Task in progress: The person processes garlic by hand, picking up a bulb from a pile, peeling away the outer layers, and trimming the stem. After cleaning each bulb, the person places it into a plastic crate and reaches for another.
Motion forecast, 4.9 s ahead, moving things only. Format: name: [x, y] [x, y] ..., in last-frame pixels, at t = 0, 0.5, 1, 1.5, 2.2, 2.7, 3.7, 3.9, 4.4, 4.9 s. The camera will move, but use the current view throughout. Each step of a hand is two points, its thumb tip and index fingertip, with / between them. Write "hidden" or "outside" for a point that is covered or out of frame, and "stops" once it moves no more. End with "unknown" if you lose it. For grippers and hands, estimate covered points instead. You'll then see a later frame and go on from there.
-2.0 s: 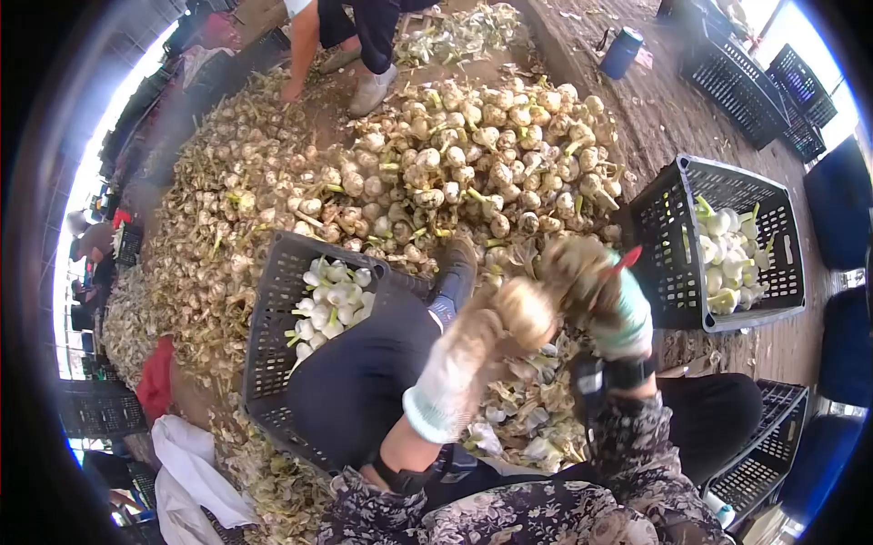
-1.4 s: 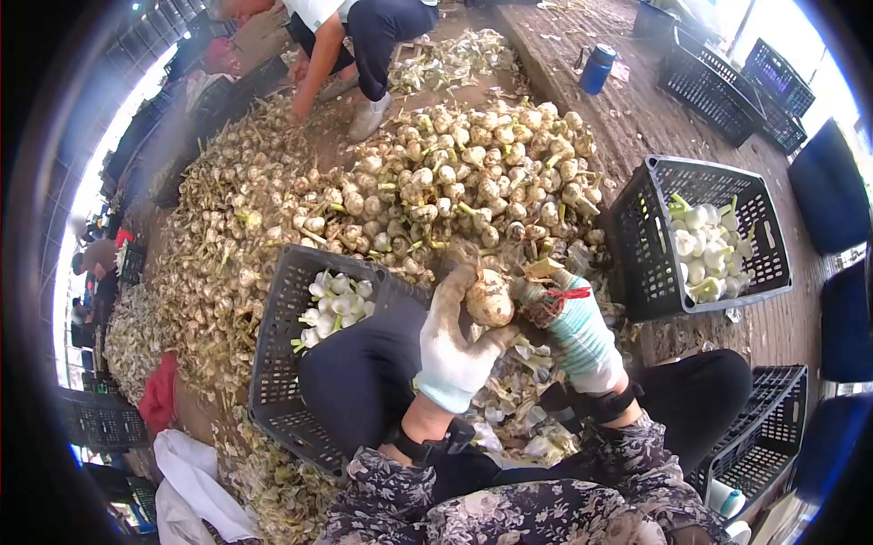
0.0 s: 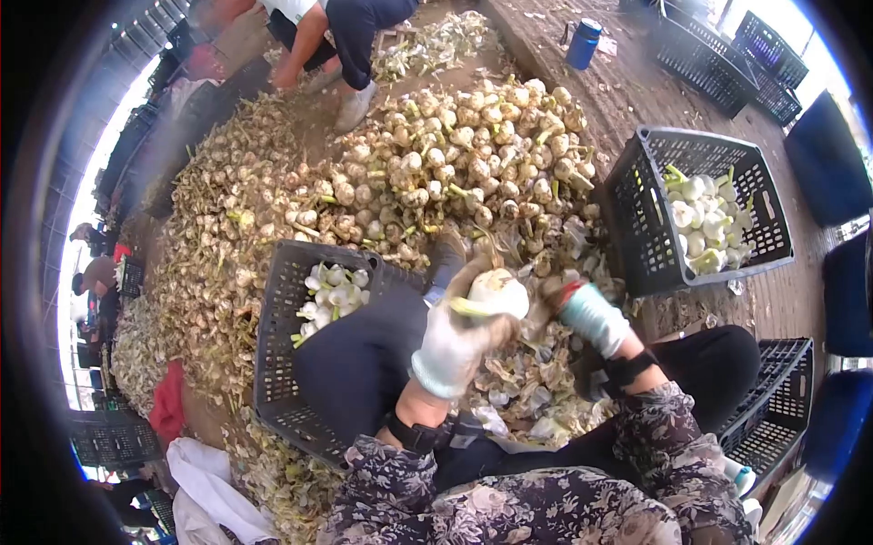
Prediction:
small red-handled knife: [567, 292] [588, 267] [607, 274] [589, 287] [559, 304] [528, 331] [528, 228] [640, 201] [558, 225] [577, 265]
large garlic bulb with green stem: [498, 297] [518, 314] [527, 301] [479, 329] [487, 319] [480, 323] [473, 247] [683, 169] hidden hidden
left hand: [509, 322]/[488, 262] [524, 333]/[508, 281] [519, 326]/[511, 270] [479, 299]/[487, 280] [474, 296]/[483, 268] [459, 277]/[477, 269] [467, 277]/[414, 237] [430, 277]/[403, 246] [464, 271]/[446, 254] [497, 297]/[471, 257]
right hand: [555, 290]/[553, 286] [556, 285]/[552, 267] [555, 291]/[541, 272] [551, 303]/[536, 303] [522, 291]/[519, 285] [514, 327]/[504, 292] [518, 237]/[492, 227] [606, 186]/[588, 171] [535, 238]/[531, 239] [523, 255]/[512, 261]

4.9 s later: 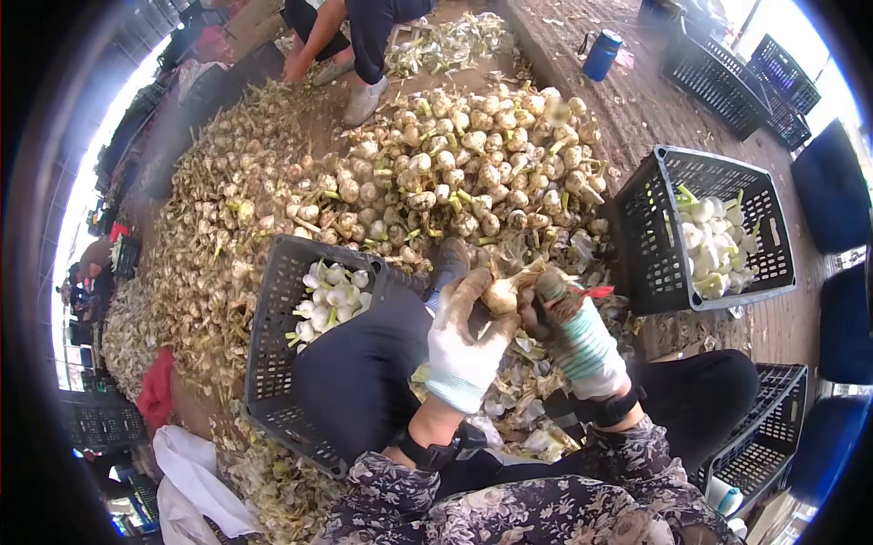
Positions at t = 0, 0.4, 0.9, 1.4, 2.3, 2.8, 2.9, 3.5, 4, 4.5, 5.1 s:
small red-handled knife: [596, 292] [591, 300] [548, 302] [593, 321] [614, 322] [640, 319] [632, 331] [569, 357] [595, 338] [567, 337] [540, 383]
small garlic bulb with green stem: [501, 296] [516, 310] [500, 304] [515, 318] [535, 335] [548, 337] [548, 335] [536, 325] [533, 326] [487, 338] [495, 343]
left hand: [510, 317]/[486, 274] [523, 334]/[503, 286] [491, 304]/[491, 281] [501, 317]/[508, 288] [529, 349]/[526, 298] [549, 349]/[533, 298] [551, 349]/[531, 298] [542, 342]/[521, 296] [539, 348]/[532, 298] [471, 304]/[504, 300] [479, 311]/[504, 289]
right hand: [543, 277]/[529, 281] [539, 296]/[534, 297] [539, 306]/[528, 291] [551, 329]/[543, 310] [566, 333]/[565, 312] [590, 332]/[570, 332] [588, 335]/[568, 327] [565, 347]/[563, 334] [563, 333]/[558, 308] [572, 346]/[566, 311] [517, 364]/[524, 310]

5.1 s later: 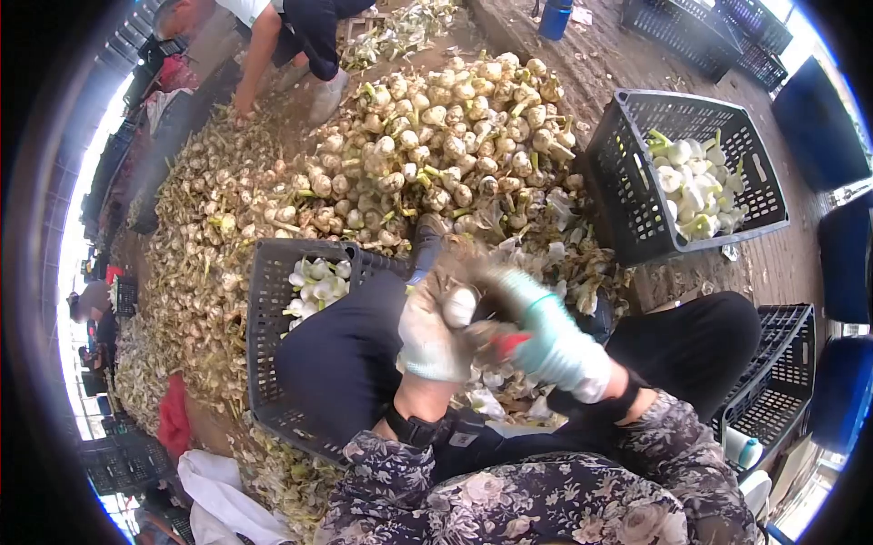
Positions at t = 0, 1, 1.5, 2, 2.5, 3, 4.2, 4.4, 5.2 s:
small red-handled knife: [509, 341] [491, 145] [476, 107] [464, 200] hidden hidden [548, 229] [574, 226] [546, 203]
small garlic bulb with green stem: [458, 305] [412, 184] [398, 145] hidden hidden hidden hidden hidden hidden
garlic bulb with long pale stem: hidden hidden hidden hidden hidden hidden [448, 273] [457, 272] [484, 232]
left hand: [436, 274]/[460, 249] [468, 273]/[463, 253] [465, 277]/[461, 252] [505, 295]/[492, 267] [395, 290]/[378, 265] [419, 295]/[376, 263] [479, 299]/[429, 248] [493, 299]/[420, 232] [487, 290]/[468, 270]
right hand: [482, 323]/[481, 267] [503, 148]/[504, 137] [436, 119]/[428, 115] [467, 201]/[465, 183] [374, 288]/[373, 264] [312, 344]/[310, 323] [504, 243]/[477, 246] [521, 224]/[482, 239] [517, 222]/[502, 227]

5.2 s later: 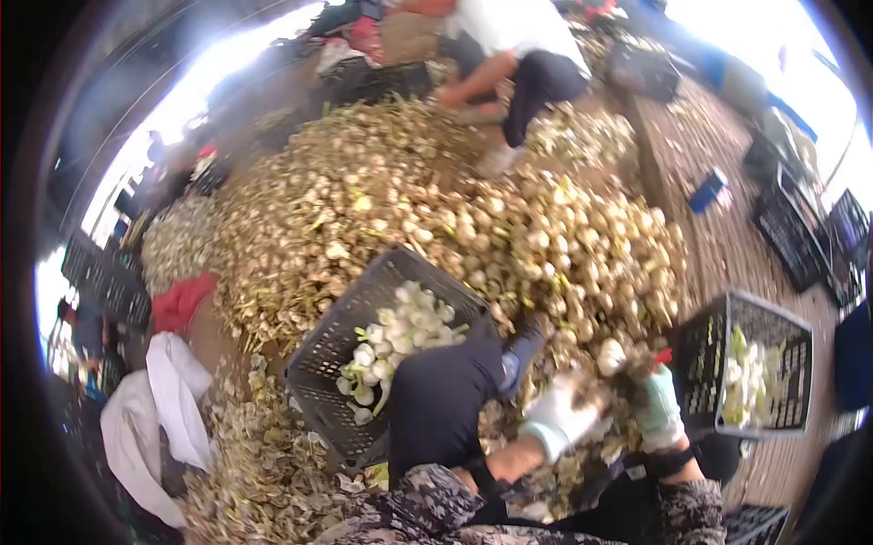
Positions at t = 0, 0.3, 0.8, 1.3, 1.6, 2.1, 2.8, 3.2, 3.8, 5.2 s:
small red-handled knife: [662, 357] [586, 344] [526, 267] [533, 241] [631, 333] [631, 383] [664, 356] [697, 324] [710, 380] [658, 373]
large garlic bulb with thick stem: hidden hidden hidden hidden hidden hidden hidden [659, 329] [650, 342] [642, 374]
left hand: [596, 398]/[585, 378] [594, 450]/[594, 427] [598, 449]/[599, 427] [601, 439]/[594, 413] [596, 434]/[596, 405] [633, 400]/[632, 380] [634, 411]/[643, 385] [635, 349]/[629, 337] [655, 367]/[653, 322] [639, 396]/[660, 339]
right hand: [638, 361]/[624, 359] [578, 355]/[578, 355] [519, 282]/[518, 282] [529, 246]/[527, 230] [629, 326]/[625, 325] [624, 392]/[626, 393] [621, 330]/[623, 316] [664, 326]/[657, 309] [674, 363]/[670, 337] [626, 387]/[627, 367]

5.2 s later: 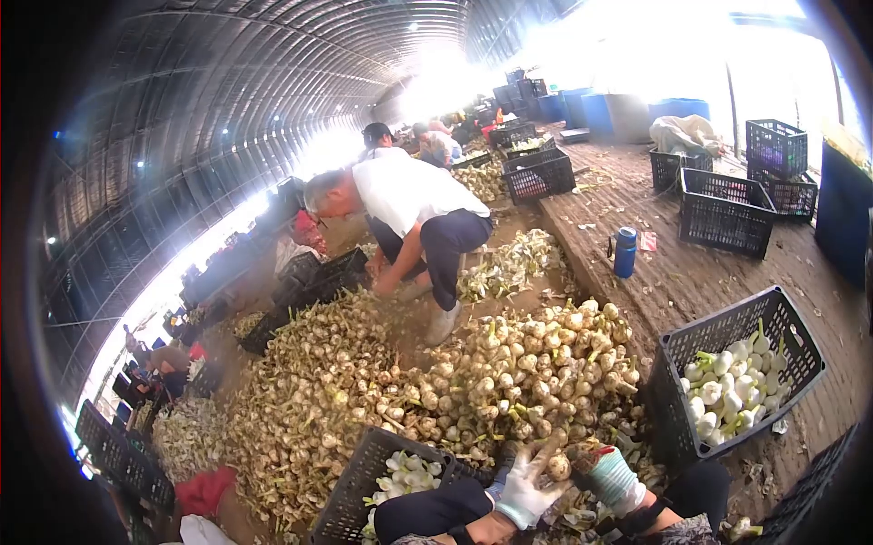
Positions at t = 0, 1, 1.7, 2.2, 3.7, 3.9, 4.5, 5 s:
small red-handled knife: [602, 451] [596, 455] [640, 424] [618, 468] [601, 473] [600, 458] [624, 446] [605, 444]
large garlic bulb with thick stem: [558, 466] [551, 453] [560, 452] [560, 469] [540, 478] [548, 477] [552, 471] [535, 474]
left hand: [570, 481]/[558, 435] [551, 457]/[536, 438] [566, 469]/[559, 435] [567, 487]/[559, 449] [532, 455]/[549, 448] [539, 448]/[557, 448] [540, 448]/[551, 437] [524, 445]/[537, 435]
right hand: [575, 474]/[567, 460] [574, 458]/[572, 447] [613, 438]/[603, 435] [584, 475]/[584, 468] [563, 470]/[562, 465] [571, 469]/[569, 468] [592, 454]/[583, 454] [575, 458]/[573, 460]

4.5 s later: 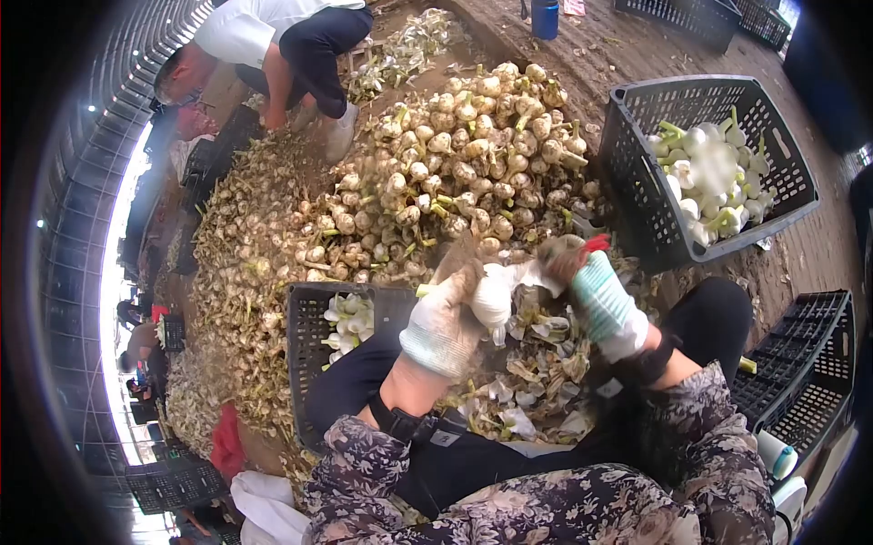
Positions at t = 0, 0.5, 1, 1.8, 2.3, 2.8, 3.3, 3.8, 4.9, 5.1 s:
small red-handled knife: [595, 245] [564, 243] [543, 283] hidden hidden [562, 262] [562, 246] [554, 268] [547, 243] [549, 222]
large garlic bulb with thick stem: [491, 296] [469, 302] [519, 275] hidden hidden hidden hidden hidden hidden hidden
small brown-skinned garlic bulb: hidden hidden hidden hidden [517, 297] [514, 286] [495, 283] [463, 256] [493, 270] [497, 273]
left hand: [462, 263]/[477, 240] [439, 261]/[456, 240] [447, 266]/[468, 257] [447, 269]/[456, 251] [520, 313]/[519, 280] [535, 311]/[504, 250] [514, 299]/[481, 252] [478, 272]/[451, 233] [512, 298]/[483, 251] [507, 298]/[486, 253]
right hand: [546, 262]/[534, 262] [521, 271]/[519, 272] [526, 294]/[520, 247] [535, 254]/[540, 232] [511, 336]/[517, 260] [518, 298]/[507, 286] [520, 303]/[494, 267] [541, 280]/[536, 279] [513, 258]/[510, 253] [521, 253]/[513, 257]

